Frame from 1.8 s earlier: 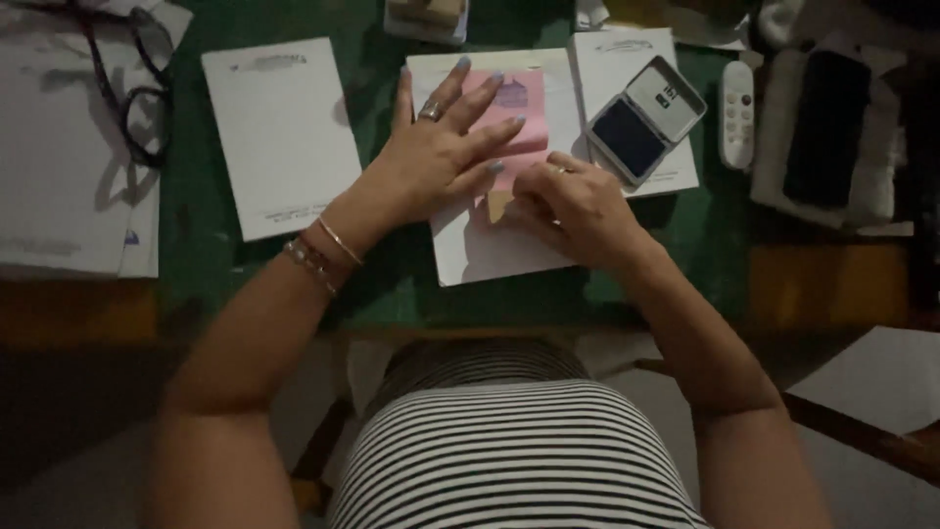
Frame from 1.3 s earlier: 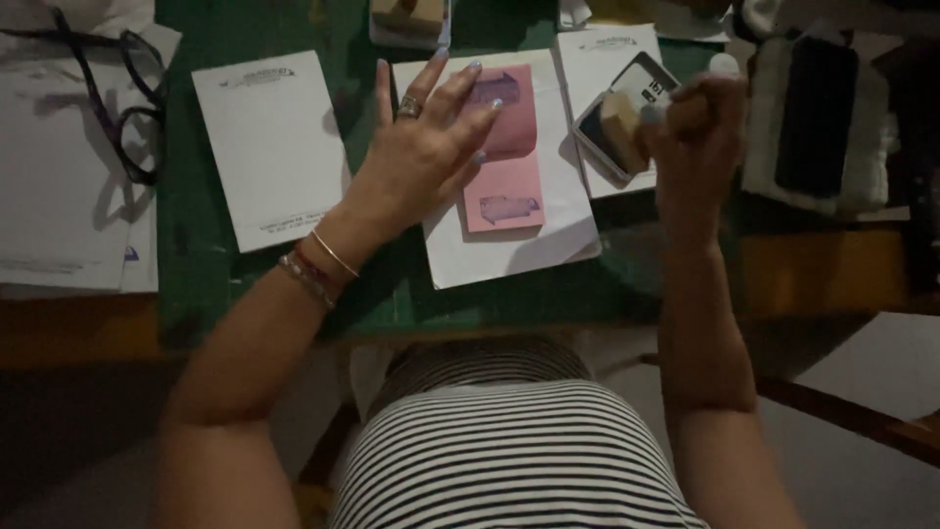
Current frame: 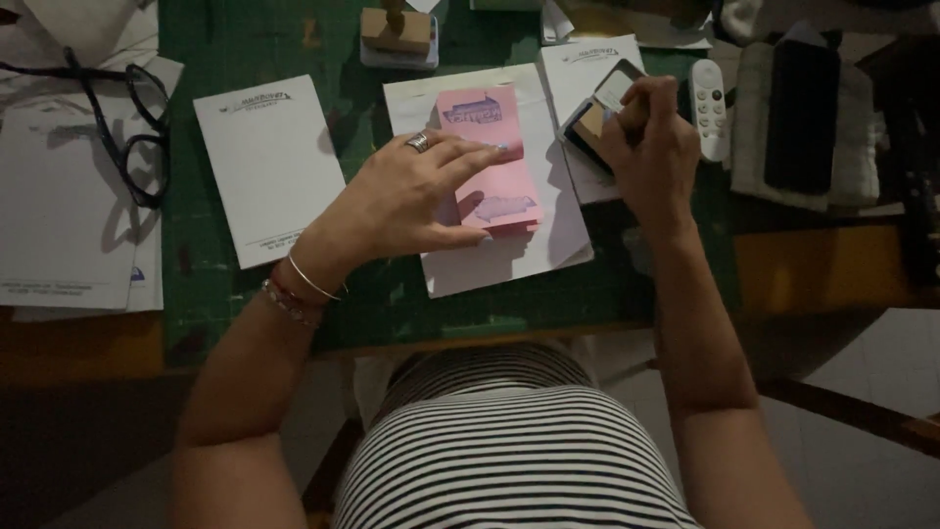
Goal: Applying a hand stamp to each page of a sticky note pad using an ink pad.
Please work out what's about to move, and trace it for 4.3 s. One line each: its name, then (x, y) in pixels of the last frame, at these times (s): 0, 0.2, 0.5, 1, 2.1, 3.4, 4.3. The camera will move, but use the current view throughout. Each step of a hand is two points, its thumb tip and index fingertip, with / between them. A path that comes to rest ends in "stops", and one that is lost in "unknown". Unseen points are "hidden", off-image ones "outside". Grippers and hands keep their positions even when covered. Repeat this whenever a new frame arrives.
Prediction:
wooden hand stamp: (601, 126) (602, 127) (603, 129) (603, 128) (496, 214) (624, 125) (602, 127)
left hand: (488, 236)/(515, 148) (488, 218)/(514, 145) (467, 173)/(488, 141) (474, 138)/(489, 123) (472, 188)/(499, 144) (496, 250)/(510, 159) (479, 163)/(483, 101)
right hand: (613, 112)/(635, 103) (613, 112)/(634, 104) (625, 111)/(635, 106) (620, 114)/(637, 108) (496, 204)/(510, 191) (648, 95)/(661, 99) (613, 99)/(634, 102)

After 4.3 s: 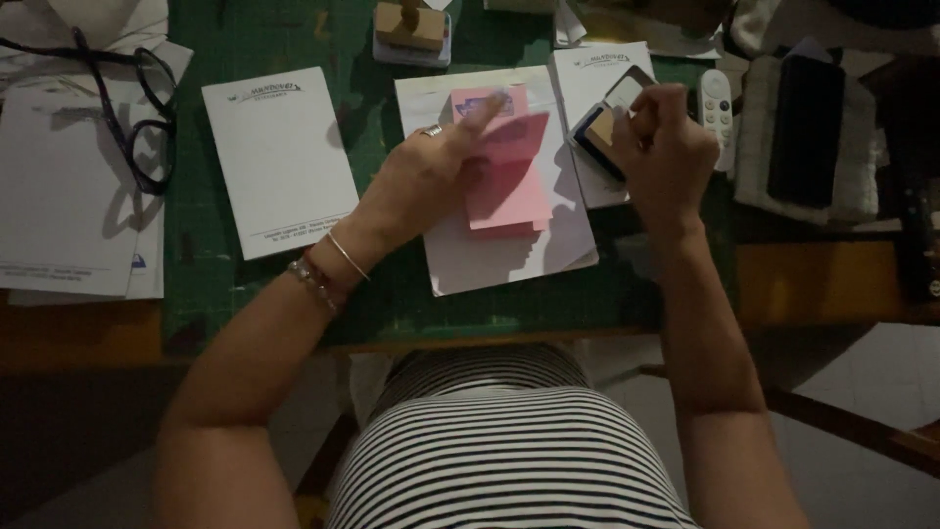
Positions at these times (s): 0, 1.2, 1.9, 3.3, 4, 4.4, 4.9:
wooden hand stamp: (611, 132) (603, 134) (516, 210) (618, 127) (613, 131) stops
left hand: (488, 163)/(497, 101) (488, 187)/(522, 148) (487, 182)/(516, 150) (472, 164)/(497, 126) (474, 184)/(501, 145) (482, 137)/(499, 114) (487, 173)/(493, 132)
right hand: (623, 106)/(644, 109) (613, 117)/(632, 115) (518, 200)/(532, 183) (625, 107)/(648, 109) (619, 113)/(643, 104) stops

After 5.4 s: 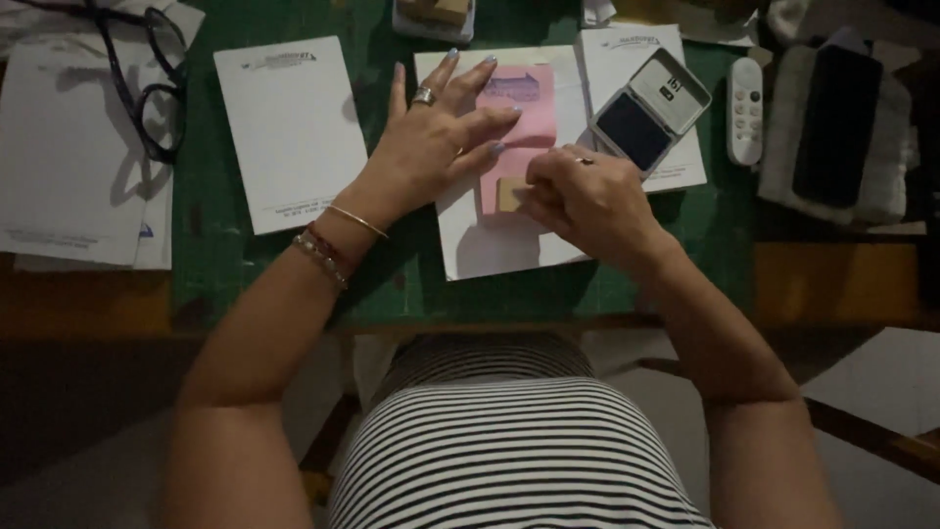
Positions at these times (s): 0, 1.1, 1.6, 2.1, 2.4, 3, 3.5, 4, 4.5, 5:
wooden hand stamp: (521, 194) (659, 113) (653, 115) (647, 117) (640, 120) (635, 115) (613, 134) (510, 199) (512, 197) (643, 125)
left hand: (502, 143)/(517, 115) (511, 170)/(519, 127) (510, 217)/(539, 130) (497, 137)/(508, 109) (500, 137)/(524, 94) (519, 156)/(505, 92) (491, 143)/(506, 92) (491, 142)/(506, 91) (491, 142)/(506, 91) (492, 144)/(521, 112)
right hand: (521, 193)/(539, 175) (673, 86)/(706, 76) (659, 91)/(689, 90) (653, 96)/(682, 90) (643, 101)/(675, 93) (642, 99)/(665, 95) (627, 119)/(647, 114) (507, 193)/(526, 176) (513, 190)/(525, 169) (656, 102)/(682, 93)

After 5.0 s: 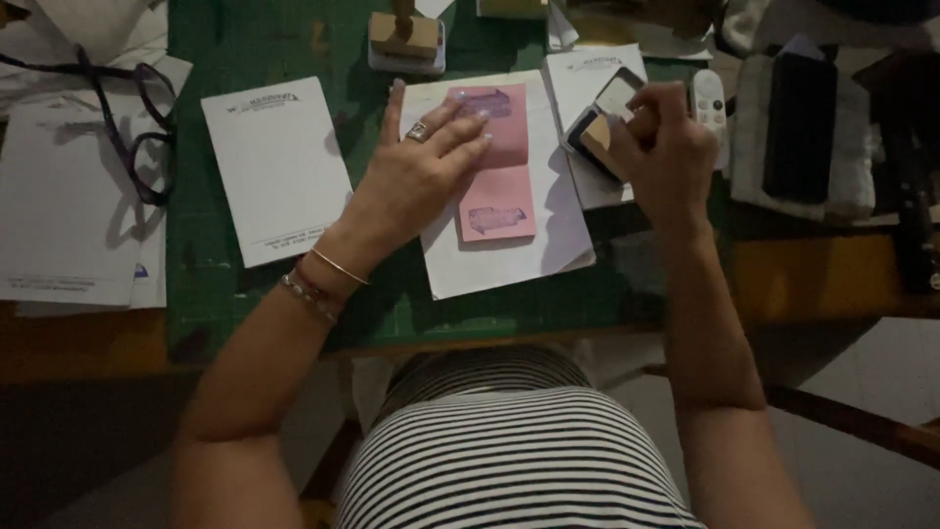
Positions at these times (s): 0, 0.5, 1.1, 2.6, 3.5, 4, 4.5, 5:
wooden hand stamp: (608, 138) (604, 135) (603, 135) (604, 134) (601, 133) (604, 125) (542, 172) (486, 217)
left hand: (466, 167)/(490, 135) (480, 249)/(502, 145) (482, 231)/(506, 148) (476, 149)/(496, 103) (488, 177)/(499, 137) (486, 175)/(500, 136) (469, 172)/(493, 140) (470, 175)/(492, 138)
right hand: (618, 116)/(640, 107) (607, 117)/(632, 107) (607, 119)/(630, 109) (609, 117)/(633, 109) (612, 118)/(624, 112) (607, 115)/(625, 103) (554, 166)/(577, 141) (486, 205)/(501, 202)

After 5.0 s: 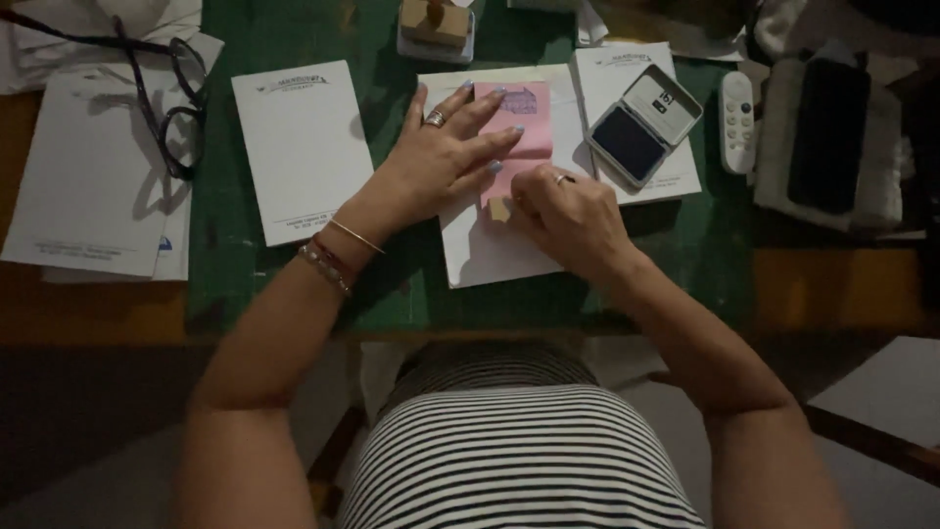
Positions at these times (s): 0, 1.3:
wooden hand stamp: (511, 207) (635, 132)
left hand: (496, 164)/(520, 129) (505, 243)/(529, 133)
right hand: (511, 195)/(527, 192) (636, 112)/(666, 107)

